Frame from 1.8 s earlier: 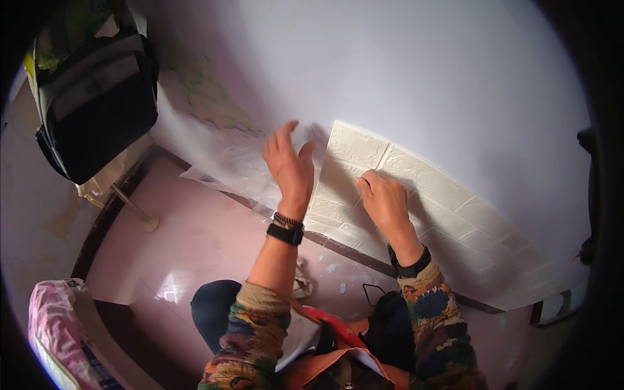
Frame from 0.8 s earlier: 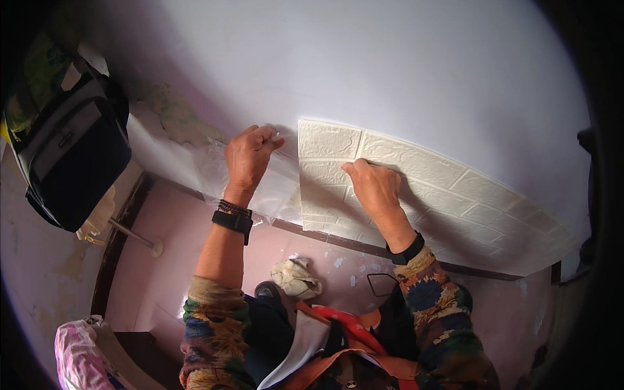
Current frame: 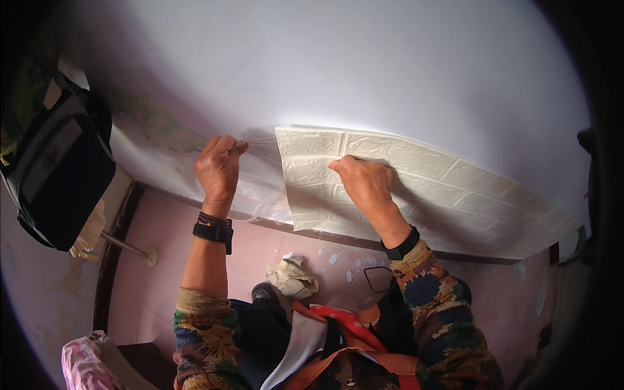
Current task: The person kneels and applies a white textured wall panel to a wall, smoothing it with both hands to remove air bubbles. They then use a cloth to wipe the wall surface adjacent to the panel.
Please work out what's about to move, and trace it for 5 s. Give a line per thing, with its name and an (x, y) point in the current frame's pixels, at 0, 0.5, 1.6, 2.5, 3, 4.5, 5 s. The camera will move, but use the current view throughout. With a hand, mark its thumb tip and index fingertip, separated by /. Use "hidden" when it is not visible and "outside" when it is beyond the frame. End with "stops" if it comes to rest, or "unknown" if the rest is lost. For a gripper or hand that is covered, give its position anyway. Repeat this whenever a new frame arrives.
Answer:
white brick-textured wall panel: (411, 195) (406, 199) (393, 200) (400, 201) (396, 198) (412, 209) (421, 203)
clear plastic backing film: (252, 183) (253, 186) (250, 199) (228, 188) (235, 187) (195, 212) (196, 215)
left hand: (243, 144)/(233, 150) (245, 187)/(232, 161) (269, 199)/(247, 200) (223, 183)/(220, 183) (244, 182)/(233, 173) (290, 162)/(284, 137) (293, 157)/(289, 148)
right hand: (331, 165)/(346, 174) (330, 195)/(345, 202) (326, 203)/(336, 210) (326, 204)/(336, 211) (324, 203)/(336, 211) (324, 166)/(315, 156) (344, 145)/(337, 135)

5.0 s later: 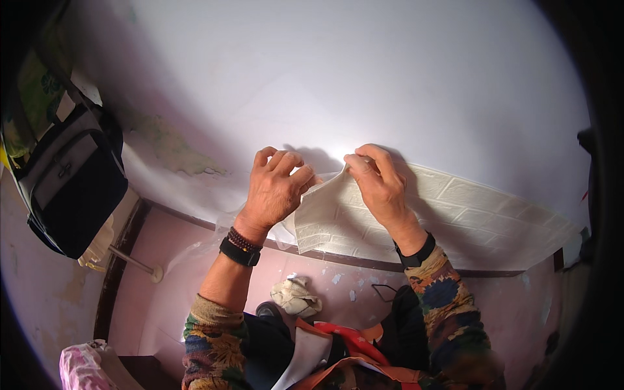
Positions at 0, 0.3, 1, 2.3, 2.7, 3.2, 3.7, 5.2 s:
white brick-textured wall panel: (424, 214) (433, 213) (431, 211) (417, 210) (419, 209) (418, 215) (420, 218) (407, 226)
clear plastic backing film: (224, 229) (230, 231) (281, 209) (282, 219) (284, 218) (255, 238) (227, 261) (216, 321)
left hand: (312, 178)/(309, 170) (328, 177)/(324, 173) (282, 170)/(273, 179) (287, 172)/(284, 175) (275, 180)/(277, 185) (209, 213)/(207, 217) (160, 237)/(157, 237) (332, 251)/(327, 254)
right hand: (357, 167)/(351, 158) (369, 165)/(363, 161) (372, 157)/(371, 158) (336, 190)/(330, 164) (329, 186)/(326, 158) (332, 187)/(328, 157) (332, 192)/(329, 160) (343, 195)/(338, 161)

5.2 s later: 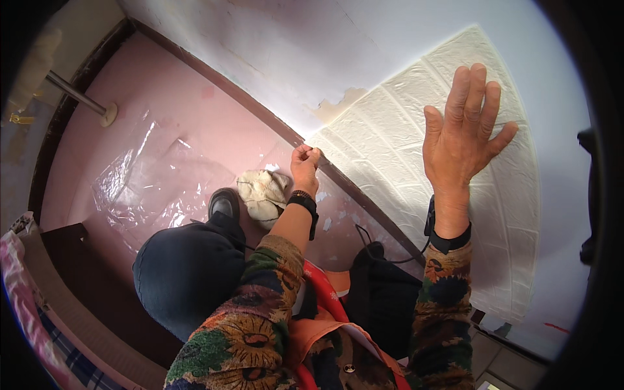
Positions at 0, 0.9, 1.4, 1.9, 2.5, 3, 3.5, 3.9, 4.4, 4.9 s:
white brick-textured wall panel: (429, 180) (433, 175) (456, 183) (445, 185) stops
left hand: (316, 148)/(309, 149) (312, 143)/(309, 150) (347, 165)/(339, 159) (348, 139)/(329, 144) (316, 128)/(310, 141) (331, 112)/(322, 133) (356, 85)/(346, 103) (388, 93)/(340, 78) (440, 104)/(390, 48) (463, 92)/(413, 27)
right hand: (422, 104)/(454, 68) (416, 105)/(443, 69) (391, 171)/(380, 147) (380, 190)/(375, 170) (382, 187)/(369, 168) (405, 198)/(401, 179) (441, 210)/(448, 191) (449, 199)/(467, 183) (450, 199)/(465, 182) (439, 208)/(449, 191)

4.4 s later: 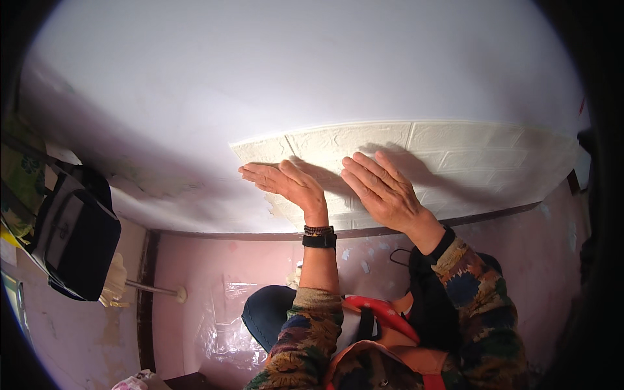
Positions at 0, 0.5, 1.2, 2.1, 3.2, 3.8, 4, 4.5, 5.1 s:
left hand: (289, 158)/(250, 163) (280, 143)/(235, 153) (266, 150)/(225, 154) (263, 148)/(222, 156) (320, 177)/(307, 121) (331, 174)/(317, 114) (324, 174)/(316, 115) (328, 166)/(308, 123) (324, 166)/(311, 121)
right hand: (360, 187)/(346, 171) (368, 196)/(355, 183) (334, 173)/(313, 152) (430, 160)/(440, 132) (394, 219)/(372, 220) (350, 206)/(328, 212) (382, 210)/(360, 211) (366, 175)/(342, 183) (386, 174)/(365, 167)

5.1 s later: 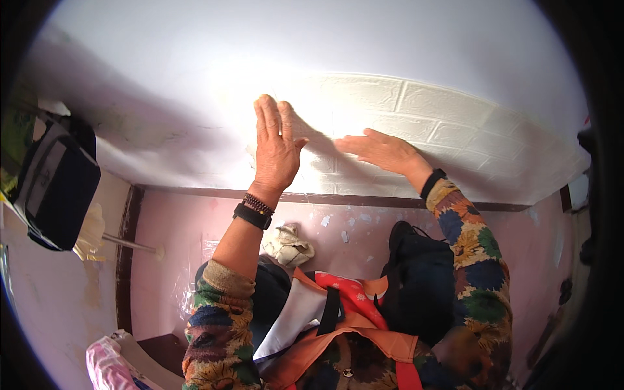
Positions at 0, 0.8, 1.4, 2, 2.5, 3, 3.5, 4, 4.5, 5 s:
left hand: (300, 137)/(286, 99) (302, 139)/(285, 103) (314, 110)/(273, 83) (278, 90)/(230, 76) (274, 99)/(230, 87) (236, 120)/(198, 124) (239, 120)/(203, 125) (260, 110)/(210, 117) (263, 110)/(214, 113) (255, 103)/(216, 114)
right hand: (359, 150)/(337, 141) (345, 134)/(322, 115) (324, 115)/(308, 85) (297, 110)/(282, 75) (288, 112)/(266, 82) (341, 126)/(316, 99) (407, 110)/(409, 84) (413, 109)/(439, 85) (413, 112)/(444, 88) (367, 119)/(364, 93)

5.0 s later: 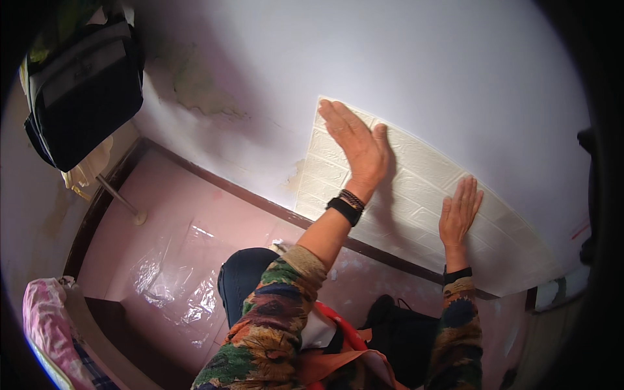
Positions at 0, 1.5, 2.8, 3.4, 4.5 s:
left hand: (381, 124)/(335, 103) (326, 175)/(298, 178) (287, 201)/(291, 205) (292, 205)/(289, 214) (277, 189)/(288, 192)
right hand: (445, 197)/(460, 178) (440, 196)/(447, 178) (438, 196)/(445, 178) (442, 196)/(449, 179) (400, 174)/(411, 154)

